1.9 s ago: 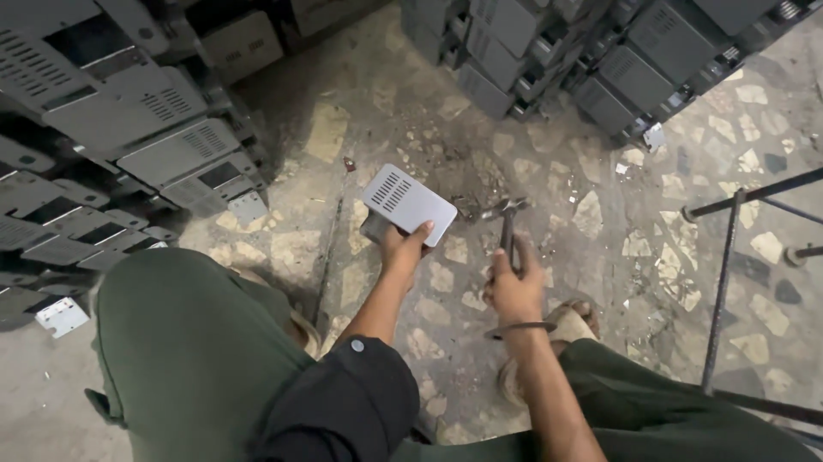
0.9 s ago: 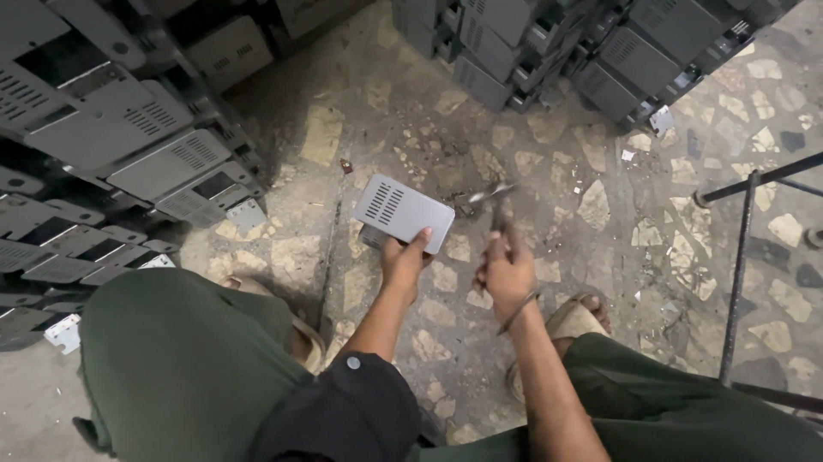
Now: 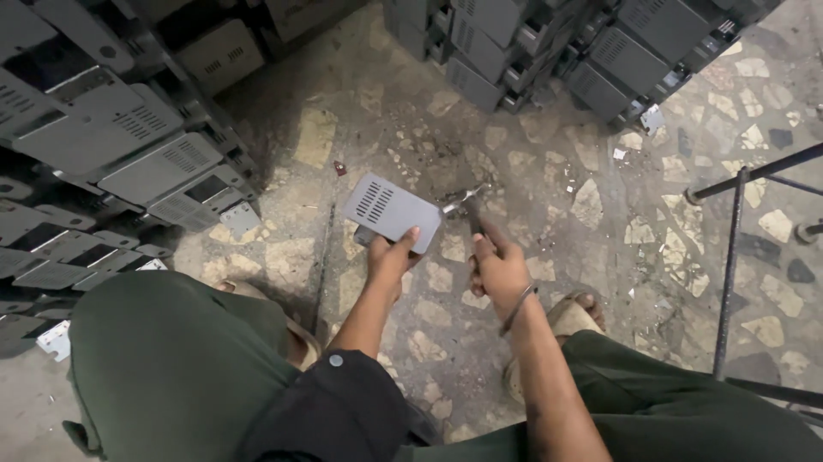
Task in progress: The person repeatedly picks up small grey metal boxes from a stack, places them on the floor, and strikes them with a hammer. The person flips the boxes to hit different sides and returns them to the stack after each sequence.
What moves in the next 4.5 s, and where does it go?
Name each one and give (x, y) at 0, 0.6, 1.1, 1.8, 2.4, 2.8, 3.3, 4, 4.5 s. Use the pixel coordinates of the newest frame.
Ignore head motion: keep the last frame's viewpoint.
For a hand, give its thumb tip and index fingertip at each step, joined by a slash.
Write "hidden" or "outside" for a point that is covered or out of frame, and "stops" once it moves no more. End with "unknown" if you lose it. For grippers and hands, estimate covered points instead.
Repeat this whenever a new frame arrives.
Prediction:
hammer with dark handle: (473, 218) (510, 207) (506, 215) (488, 219) (474, 235) (500, 221) (510, 200) (466, 229) (532, 225)
grey vented metal box: (393, 216) (397, 213) (398, 214) (399, 215) (399, 216) (398, 215) (408, 213) (404, 219) (433, 239)
left hand: (415, 224)/(403, 226) (418, 227)/(402, 228) (420, 227)/(406, 231) (422, 227)/(407, 228) (419, 226)/(410, 227) (421, 227)/(409, 226) (426, 234)/(412, 229) (427, 240)/(411, 236) (423, 237)/(410, 249)
right hand: (481, 237)/(478, 222) (507, 227)/(516, 211) (497, 238)/(511, 224) (484, 236)/(491, 219) (469, 253)/(478, 241) (489, 243)/(504, 229) (501, 226)/(513, 210) (474, 244)/(476, 232) (524, 241)/(530, 234)

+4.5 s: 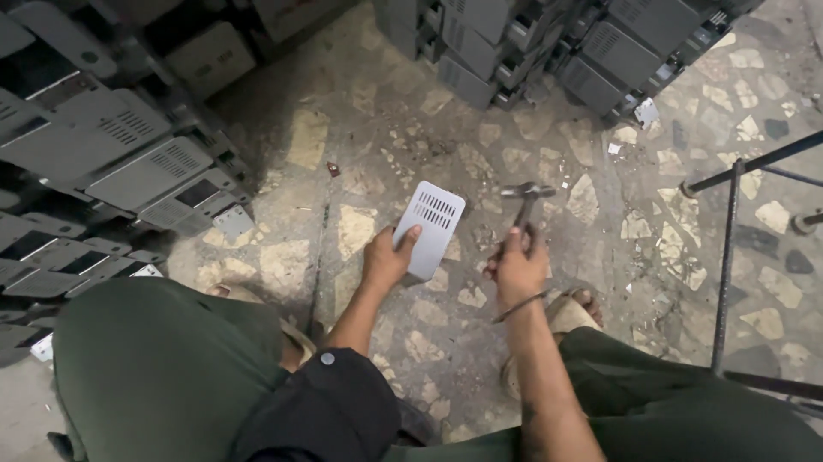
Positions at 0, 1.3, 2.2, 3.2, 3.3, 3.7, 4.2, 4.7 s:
hammer with dark handle: (525, 213) (524, 210) (464, 238) (469, 231) (457, 229) (442, 233) (421, 254) (492, 196)
grey vented metal box: (427, 230) (427, 231) (426, 227) (402, 232) (404, 229) (401, 230) (389, 232) (394, 227)
left hand: (416, 228)/(404, 241) (419, 232)/(409, 249) (451, 274)/(430, 274) (385, 196)/(382, 201) (377, 179)/(376, 201) (377, 178)/(353, 207) (383, 181)/(359, 202) (396, 209)/(378, 224)
right hand: (517, 230)/(523, 222) (511, 226)/(514, 218) (461, 260)/(464, 255) (478, 235)/(469, 232) (467, 237)/(458, 234) (452, 253)/(448, 239) (437, 277)/(428, 252) (490, 217)/(487, 213)

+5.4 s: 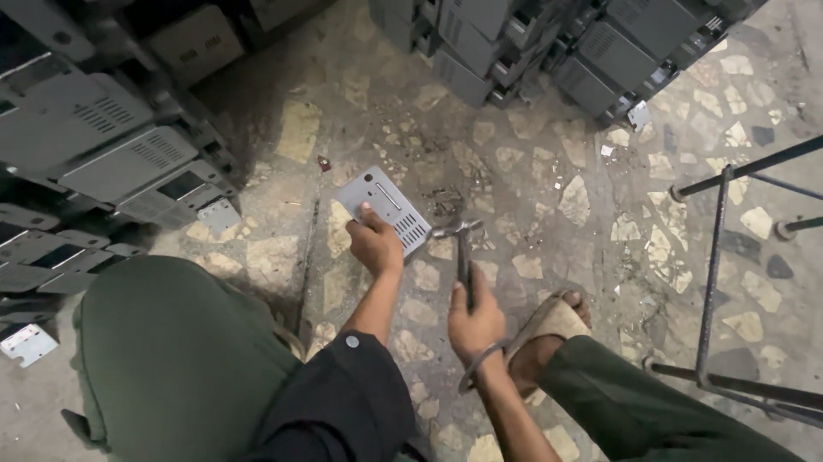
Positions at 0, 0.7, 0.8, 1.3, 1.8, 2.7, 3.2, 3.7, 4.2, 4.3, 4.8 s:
hammer with dark handle: (464, 257) (502, 230) (509, 231) (475, 248) (450, 258) (461, 241) (459, 254) (452, 261) (506, 195) (497, 178) (473, 119)
grey vented metal box: (383, 213) (382, 213) (381, 212) (380, 213) (376, 211) (379, 208) (379, 209) (379, 208) (403, 216) (405, 213) (403, 206)
left hand: (365, 204)/(368, 222) (362, 207)/(365, 220) (364, 207)/(364, 220) (362, 208)/(359, 220) (359, 210)/(351, 222) (365, 201)/(366, 216) (363, 204)/(364, 219) (363, 203)/(365, 217) (389, 200)/(382, 214) (393, 194)/(385, 210) (391, 189)/(385, 206)
right hand: (458, 283)/(471, 263) (483, 260)/(503, 238) (488, 262)/(513, 237) (457, 277)/(479, 263) (430, 290)/(452, 264) (461, 267)/(466, 247) (449, 283)/(460, 257) (433, 294)/(459, 268) (502, 220)/(514, 203) (495, 197)/(507, 178) (473, 139)/(481, 129)

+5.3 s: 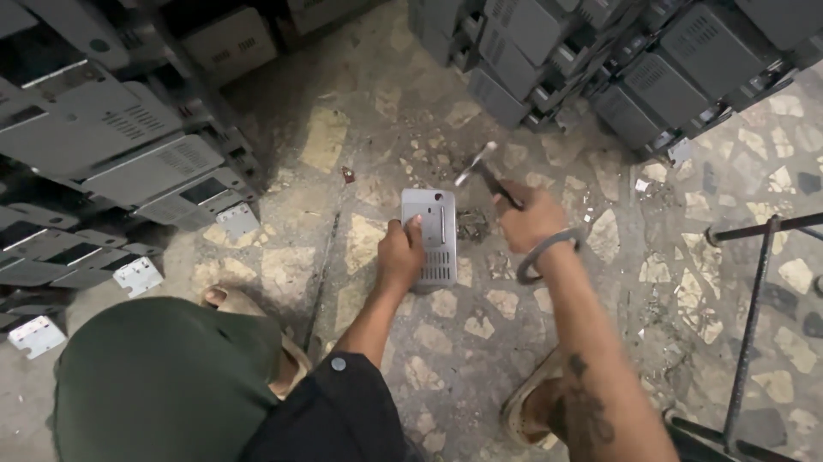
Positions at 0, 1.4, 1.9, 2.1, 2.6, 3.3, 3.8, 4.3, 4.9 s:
hammer with dark handle: (494, 184) (595, 231) (603, 97) outside hidden hidden hidden hidden hidden
left hand: (418, 220)/(408, 235) (422, 215)/(418, 219) unknown
right hand: (503, 193)/(507, 185) (610, 270)/(608, 252) unknown

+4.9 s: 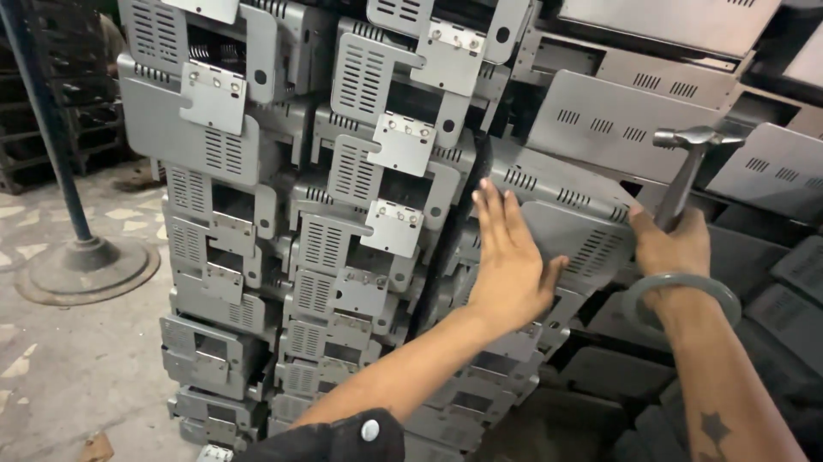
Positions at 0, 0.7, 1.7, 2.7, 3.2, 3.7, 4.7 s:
hammer with dark handle: (683, 182) (782, 330) outside outside outside outside outside
left hand: (566, 255)/(513, 201) (576, 267)/(578, 214) outside outside outside outside outside
right hand: (639, 211)/(658, 219) (718, 365)/(728, 369) outside outside outside outside outside

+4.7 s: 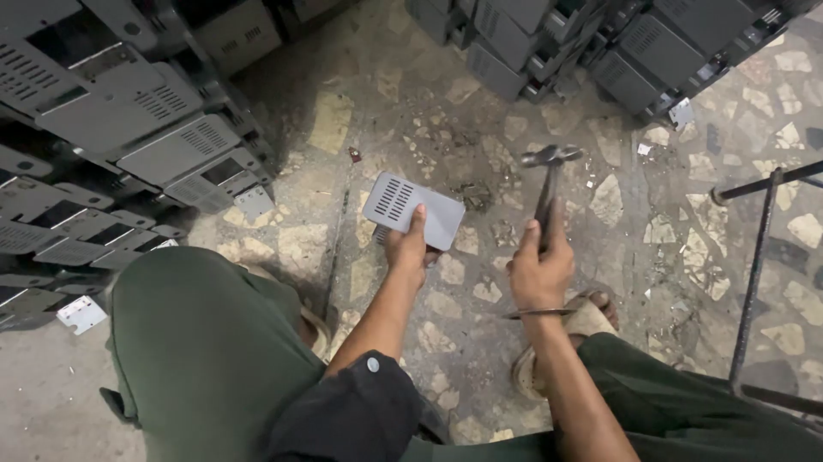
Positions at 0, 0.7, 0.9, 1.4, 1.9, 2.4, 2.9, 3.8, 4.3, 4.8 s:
hammer with dark handle: (548, 195) (502, 214) (526, 196) (487, 229) (489, 188) (500, 196) (526, 183) (504, 198) (519, 204) (517, 194)
grey vented metal box: (413, 214) (415, 216) (413, 213) (407, 208) (408, 214) (403, 211) (414, 202) (409, 199) stops
left hand: (420, 204)/(416, 223) (422, 202)/(416, 224) (422, 203)/(416, 224) (415, 196)/(413, 216) (411, 197)/(415, 222) (405, 198)/(409, 214) (417, 199)/(417, 206) (409, 197)/(409, 207) stops
right hand: (535, 226)/(550, 207) (498, 236)/(502, 211) (514, 229)/(528, 205) (485, 250)/(497, 233) (488, 214)/(491, 216) (495, 220)/(504, 202) (517, 217)/(530, 193) (501, 236)/(514, 209) (511, 230)/(526, 208) (514, 223)/(523, 203)

